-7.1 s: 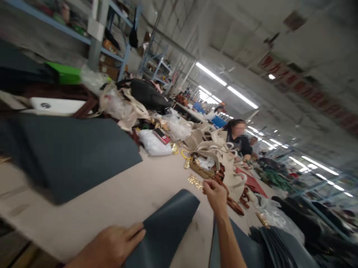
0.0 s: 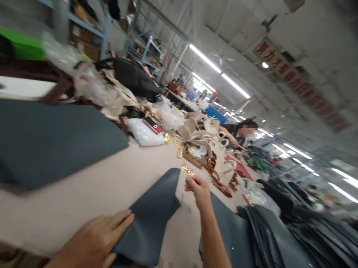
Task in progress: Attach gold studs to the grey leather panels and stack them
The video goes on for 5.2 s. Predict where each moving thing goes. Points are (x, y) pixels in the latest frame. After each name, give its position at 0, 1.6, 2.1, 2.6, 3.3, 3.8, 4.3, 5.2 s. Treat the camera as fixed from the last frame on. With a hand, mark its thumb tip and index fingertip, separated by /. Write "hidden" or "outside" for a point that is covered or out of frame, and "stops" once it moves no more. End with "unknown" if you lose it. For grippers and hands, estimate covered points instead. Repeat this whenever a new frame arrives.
grey leather panel: (150, 217) (140, 218) (127, 223) (129, 224) (142, 217) (175, 227) (191, 208) (191, 208)
handful of gold studs: hidden hidden hidden hidden hidden hidden (108, 249) (90, 240)
gold stud: hidden hidden hidden hidden (126, 213) (160, 211) hidden hidden
left hand: (98, 251)/(129, 222) (107, 252)/(131, 231) (115, 254)/(123, 238) (111, 251)/(125, 237) (104, 242)/(128, 225) (119, 247)/(135, 215) (106, 253)/(118, 208) (86, 243)/(99, 200)
right hand: (184, 177)/(182, 182) (127, 216)/(127, 215) (130, 215)/(129, 221) (129, 215)/(127, 220) (127, 214)/(131, 210) (192, 207)/(192, 191) (215, 229)/(216, 222) (95, 240)/(89, 235)

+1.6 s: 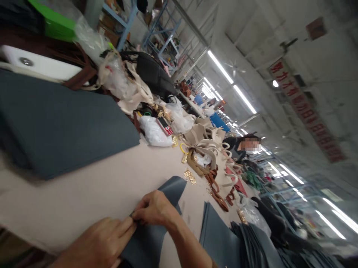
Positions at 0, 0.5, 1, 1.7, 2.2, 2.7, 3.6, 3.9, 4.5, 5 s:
grey leather panel: (154, 227) (142, 231) (145, 233) (156, 225) (195, 248) (211, 229) stops
grey leather panel: (70, 127) (70, 127) (70, 127) (70, 127) (70, 127) (70, 127) (70, 127) (70, 127) (70, 127) (84, 141)
handful of gold studs: hidden hidden hidden hidden hidden (121, 255) (103, 241) (105, 232) (107, 215) hidden
gold stud: hidden hidden hidden (134, 215) (168, 220) hidden hidden hidden hidden hidden
left hand: (111, 253)/(136, 234) (120, 258)/(129, 241) (117, 253)/(131, 240) (110, 242)/(133, 227) (126, 252)/(145, 220) (118, 259)/(134, 212) (98, 243)/(116, 199) (100, 238)/(120, 197) (99, 220)/(120, 195) (85, 184)/(90, 185)
right hand: (135, 218)/(136, 218) (138, 218)/(136, 224) (137, 218)/(135, 222) (136, 216)/(139, 212) (202, 222)/(201, 204) (220, 249)/(220, 241) (109, 242)/(103, 235) (108, 235)/(104, 227) (110, 216)/(105, 213) (117, 210)/(121, 207)

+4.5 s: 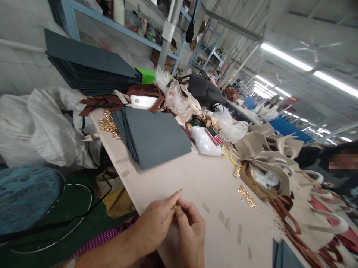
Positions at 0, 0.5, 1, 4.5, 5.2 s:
grey leather panel: (159, 137) (161, 147) (161, 209) hidden hidden
left hand: (172, 209)/(184, 193) (162, 178)/(164, 179) unknown
right hand: (179, 208)/(174, 205) (183, 205)/(183, 204) (171, 213)/(169, 214) unknown

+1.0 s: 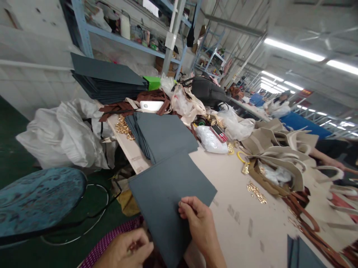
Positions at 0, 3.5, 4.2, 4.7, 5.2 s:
grey leather panel: (172, 199) hidden hidden (237, 223) outside

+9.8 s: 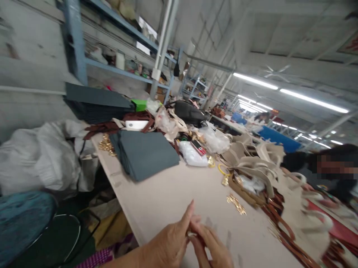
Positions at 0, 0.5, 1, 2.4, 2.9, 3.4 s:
grey leather panel: (148, 153) (148, 153) (146, 181) (167, 204) (187, 220) (186, 220)
left hand: (190, 241)/(193, 202) (156, 193)/(163, 180) (155, 210)/(154, 206) (146, 229)/(159, 213) (146, 242)/(170, 219) (146, 247)/(171, 222)

